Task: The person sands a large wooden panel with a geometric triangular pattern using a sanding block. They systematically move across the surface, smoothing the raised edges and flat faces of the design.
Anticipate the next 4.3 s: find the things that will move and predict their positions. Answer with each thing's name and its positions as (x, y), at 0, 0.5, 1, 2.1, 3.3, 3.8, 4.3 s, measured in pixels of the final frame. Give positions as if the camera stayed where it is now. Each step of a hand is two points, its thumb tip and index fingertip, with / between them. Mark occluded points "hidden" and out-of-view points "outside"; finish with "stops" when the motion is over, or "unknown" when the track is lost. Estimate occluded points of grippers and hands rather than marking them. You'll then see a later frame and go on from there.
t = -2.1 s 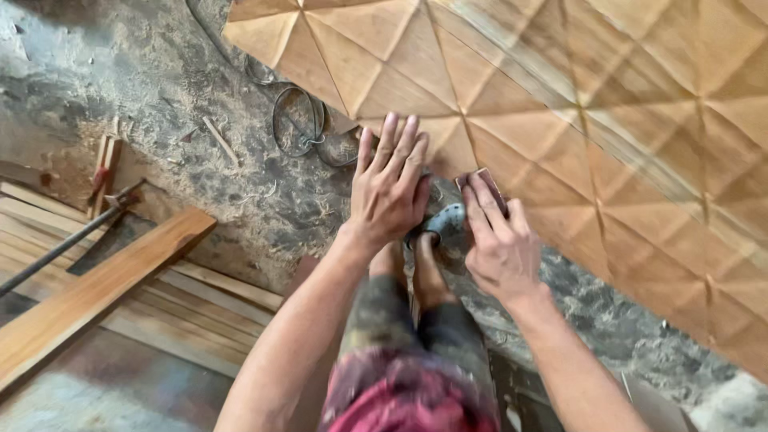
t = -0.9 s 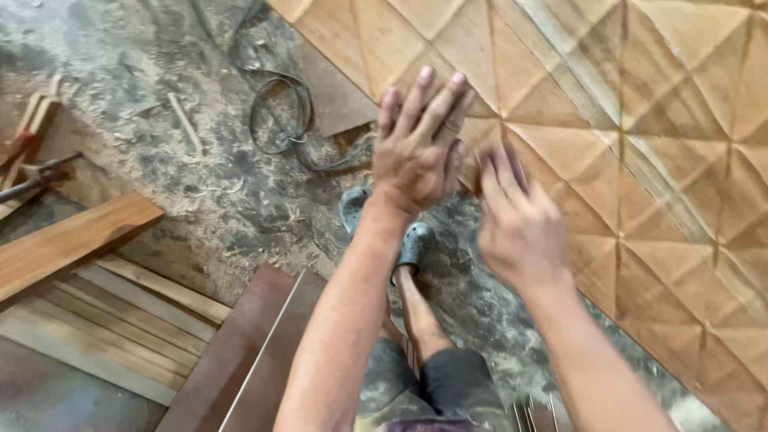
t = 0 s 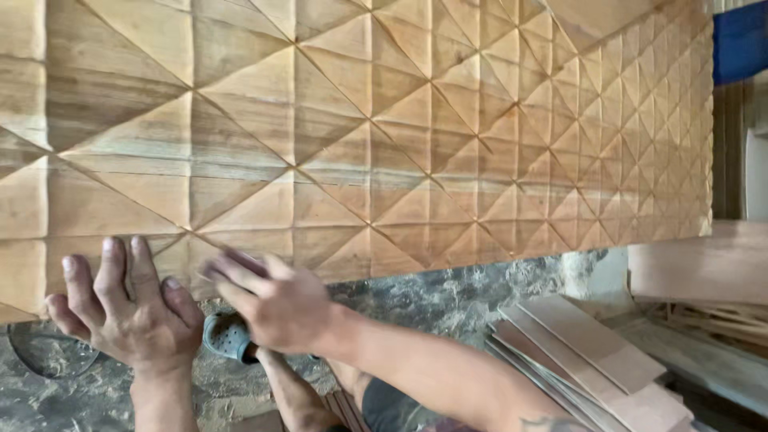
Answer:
folded reddish-brown sandpaper block: (236, 266) (255, 272) (240, 280) (213, 264) (223, 265) (256, 288) (234, 264)
left hand: (163, 269)/(137, 229) (157, 274)/(132, 231) (156, 281)/(127, 240) (164, 273)/(136, 234) (180, 267)/(151, 234) (170, 269)/(146, 238) (169, 274)/(142, 242)
right hand: (244, 302)/(213, 272) (257, 319)/(235, 285) (251, 313)/(217, 289) (241, 297)/(204, 280) (258, 289)/(215, 284) (261, 304)/(226, 285) (256, 295)/(223, 272)

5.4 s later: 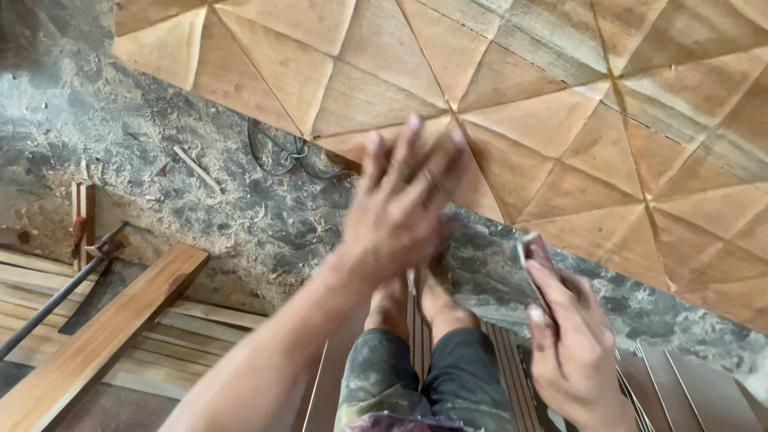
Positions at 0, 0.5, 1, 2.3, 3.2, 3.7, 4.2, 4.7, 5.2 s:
folded reddish-brown sandpaper block: (536, 266) (455, 165) (461, 182) (449, 167) (460, 187) (449, 176) (438, 140) (459, 196) (441, 140)
left hand: (457, 225)/(469, 167) (399, 153)/(392, 107) (390, 136)/(399, 74) (391, 137)/(401, 73) (385, 143)/(397, 82) (377, 145)/(388, 85) (382, 151)/(395, 86) (378, 140)/(389, 76) (377, 141)/(386, 79)
right hand: (540, 309)/(538, 265) (461, 211)/(448, 170) (463, 228)/(448, 187) (401, 254)/(441, 171) (415, 259)/(447, 185) (405, 265)/(440, 186) (391, 242)/(429, 149) (406, 280)/(445, 192) (398, 243)/(433, 157)

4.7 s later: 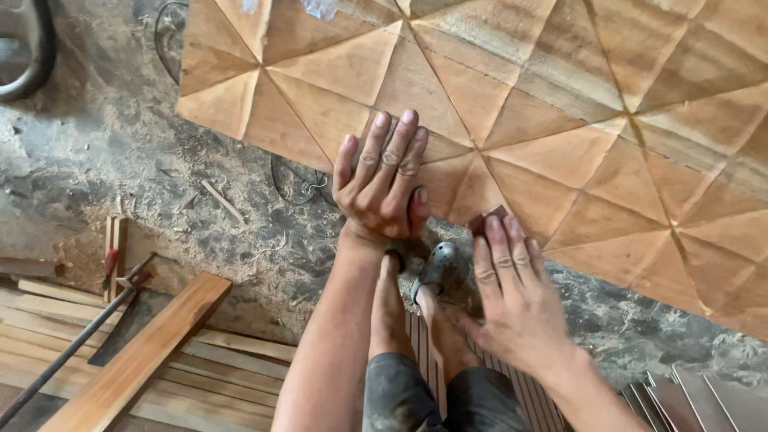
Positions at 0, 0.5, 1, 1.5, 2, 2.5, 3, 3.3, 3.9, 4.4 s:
folded reddish-brown sandpaper block: (492, 228) (471, 175) (494, 220) (484, 235) (471, 201) (478, 210) (490, 268) (515, 344) (515, 232) (499, 219)
left hand: (417, 181)/(424, 122) (416, 181)/(421, 124) (416, 178)/(423, 122) (415, 182)/(423, 125) (417, 182)/(425, 127) (417, 178)/(428, 124) (416, 176)/(427, 124) (465, 222)/(470, 174) (465, 235)/(472, 204) (424, 195)/(406, 153)
right hand: (442, 309)/(479, 225) (432, 273)/(465, 192) (499, 271)/(478, 222) (515, 283)/(475, 241) (491, 253)/(463, 207) (494, 276)/(471, 216) (528, 320)/(479, 266) (529, 389)/(510, 326) (512, 234)/(515, 213) (477, 212)/(485, 204)

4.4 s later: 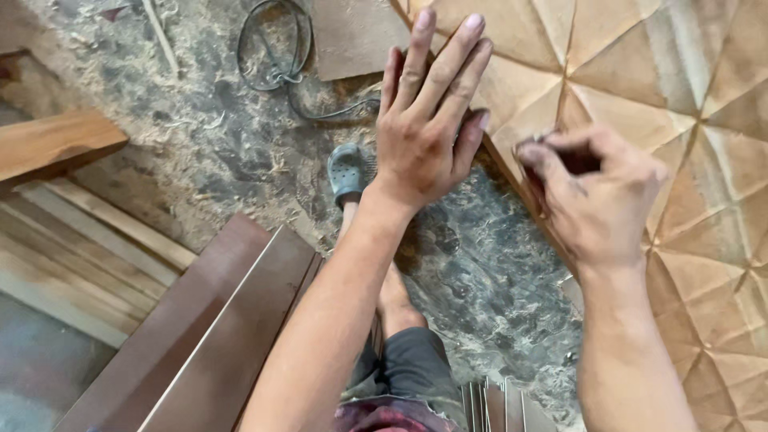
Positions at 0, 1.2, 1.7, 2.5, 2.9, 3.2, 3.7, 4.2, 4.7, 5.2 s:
folded reddish-brown sandpaper block: (554, 162) (537, 188) (546, 138) (527, 154) (531, 147) (531, 168) (524, 167) (530, 133) (550, 177) (537, 154)
left hand: (479, 103)/(485, 44) (482, 129)/(485, 70) (481, 123)/(489, 60) (535, 51)/(561, 18) (533, 60)/(548, 17) (526, 55)/(547, 22) (508, 56)/(550, 27) (511, 44)/(538, 24) (511, 45)/(555, 15) (511, 47)/(535, 25)
right hand: (535, 144)/(547, 140) (538, 161)/(545, 167) (516, 148)/(543, 117) (480, 181)/(523, 129) (491, 185)/(527, 132) (479, 169)/(517, 120) (446, 182)/(527, 137) (439, 173)/(527, 134) (473, 182)/(539, 150) (475, 197)/(515, 148)

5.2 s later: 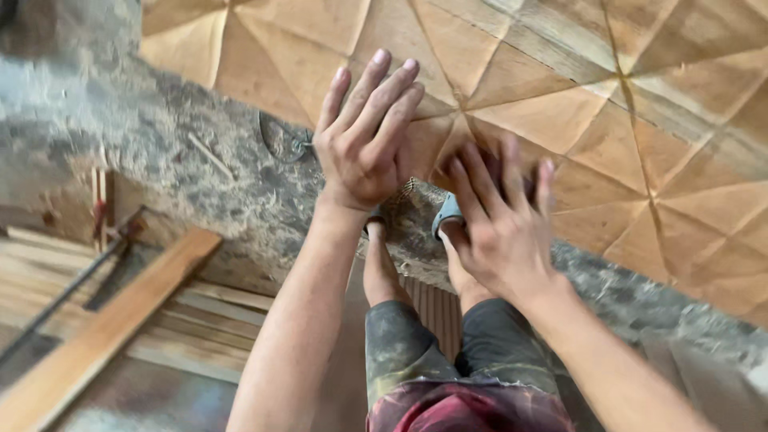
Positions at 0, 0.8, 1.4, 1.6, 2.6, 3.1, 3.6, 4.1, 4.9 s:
folded reddish-brown sandpaper block: (482, 166) (659, 280) (524, 177) (523, 182) (507, 174) (482, 133) (520, 172) (492, 146) (508, 174)
left hand: (401, 116)/(414, 85) (532, 296)/(544, 261) (418, 152)/(414, 117) (411, 155)/(415, 115) (417, 156)/(419, 109) (412, 154)/(411, 110) (444, 150)/(405, 111) (436, 156)/(416, 113) (437, 162)/(416, 120)
right hand: (445, 223)/(461, 169) (634, 306)/(650, 253) (495, 175)/(550, 162) (489, 181)/(547, 168) (458, 251)/(489, 171) (462, 239)/(484, 153) (495, 253)/(497, 167) (495, 247)/(494, 159) (459, 243)/(486, 166)

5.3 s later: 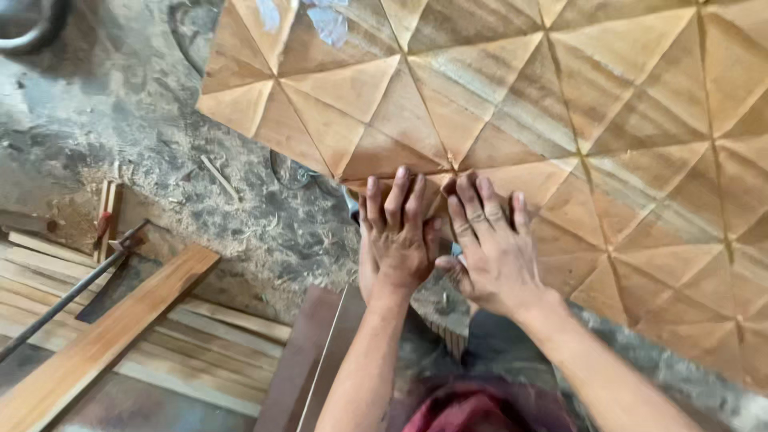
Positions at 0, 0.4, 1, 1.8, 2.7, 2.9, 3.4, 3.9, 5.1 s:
folded reddish-brown sandpaper block: (468, 194) (476, 218) (475, 221) (490, 232) (489, 214) (502, 220) (480, 195) (498, 226) (486, 201)
left hand: (438, 216)/(424, 176) (430, 237)/(431, 199) (414, 248)/(422, 208) (396, 206)/(442, 179) (541, 14)/outside (541, 17)/outside (557, 20)/outside (551, 15)/outside (606, 154)/(673, 156)
right hand: (453, 267)/(470, 206) (437, 279)/(468, 218) (422, 268)/(467, 215) (430, 202)/(493, 215) (463, 144)/(486, 212) (479, 142)/(496, 215) (479, 123)/(491, 197) (490, 150)/(493, 216) (484, 131)/(496, 198)

